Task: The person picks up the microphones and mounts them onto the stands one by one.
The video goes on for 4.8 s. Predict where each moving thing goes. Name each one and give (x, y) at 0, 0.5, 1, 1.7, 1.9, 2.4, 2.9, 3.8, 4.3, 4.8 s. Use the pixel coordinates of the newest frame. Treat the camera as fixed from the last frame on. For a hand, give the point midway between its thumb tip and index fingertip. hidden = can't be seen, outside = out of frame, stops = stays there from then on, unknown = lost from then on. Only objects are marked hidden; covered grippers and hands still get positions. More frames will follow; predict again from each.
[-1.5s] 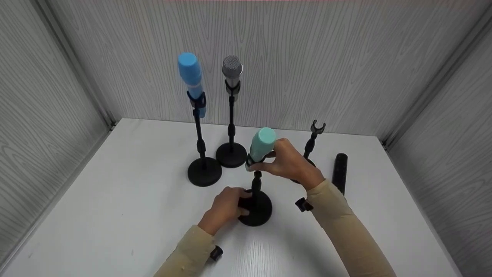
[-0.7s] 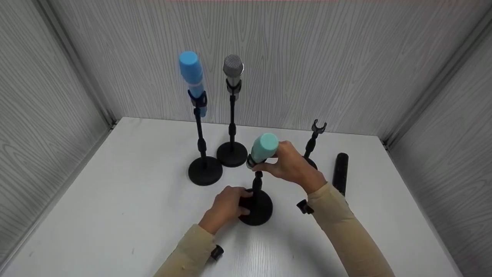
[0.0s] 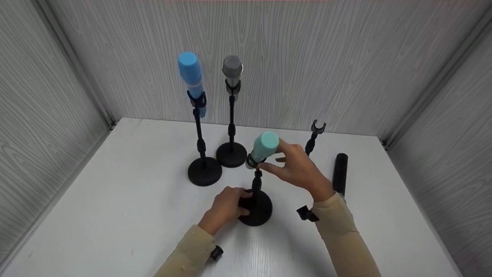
right hand: (257, 155) (254, 177) (250, 183) (249, 181) stops

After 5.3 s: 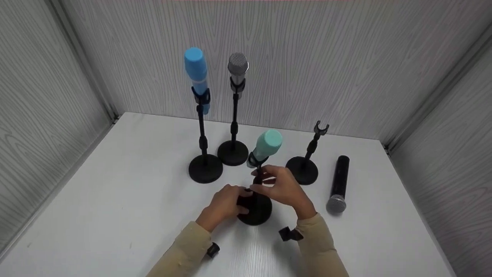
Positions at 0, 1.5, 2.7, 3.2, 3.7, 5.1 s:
mint green microphone: (267, 146) (267, 146) (267, 146) (267, 146) (267, 146) (273, 117)
left hand: (247, 198) (247, 198) (247, 198) (243, 173) (257, 172) (263, 151)

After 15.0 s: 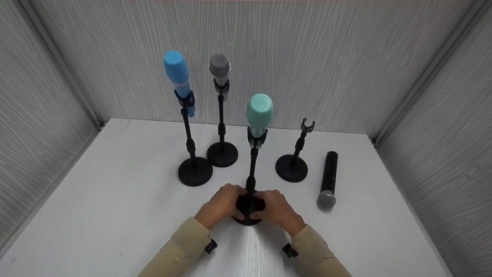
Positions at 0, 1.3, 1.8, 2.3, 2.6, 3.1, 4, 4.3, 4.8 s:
mint green microphone: (259, 117) (265, 108) (266, 96) (267, 86) (267, 81) (265, 78) stops
black microphone stand with spring clip: (251, 183) (254, 173) (256, 160) (258, 150) (257, 144) (257, 140) stops
left hand: (242, 203) (244, 195) (247, 182) (249, 171) (248, 166) (246, 162) (283, 160) (287, 163) (285, 168)
right hand: (248, 204) (249, 195) (251, 182) (252, 171) (252, 165) (253, 161) (300, 165) (294, 162) (292, 165)

